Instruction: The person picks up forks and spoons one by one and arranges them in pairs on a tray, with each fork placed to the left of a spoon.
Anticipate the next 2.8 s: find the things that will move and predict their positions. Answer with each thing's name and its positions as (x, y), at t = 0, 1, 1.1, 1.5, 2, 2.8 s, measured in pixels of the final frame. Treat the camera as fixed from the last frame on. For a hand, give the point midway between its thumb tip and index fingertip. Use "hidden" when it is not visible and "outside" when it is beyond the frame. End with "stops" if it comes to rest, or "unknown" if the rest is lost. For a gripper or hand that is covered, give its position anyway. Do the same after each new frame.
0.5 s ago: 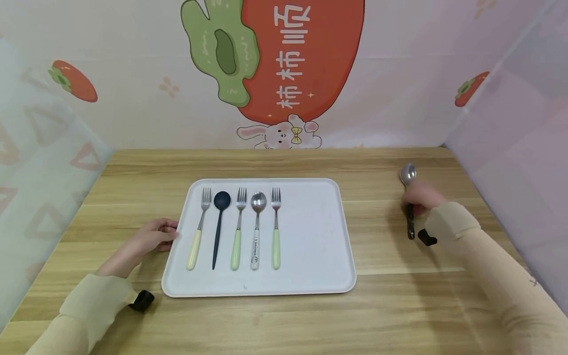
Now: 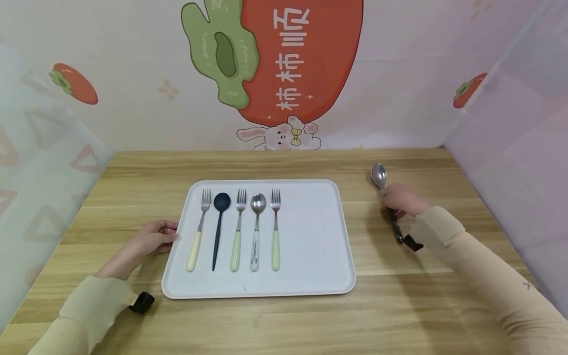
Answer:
large metal spoon with black handle: (389, 203) (348, 212) (343, 213) (324, 220) (306, 224) hidden
right hand: (383, 205) (344, 212) (340, 213) (321, 219) (302, 225) unknown

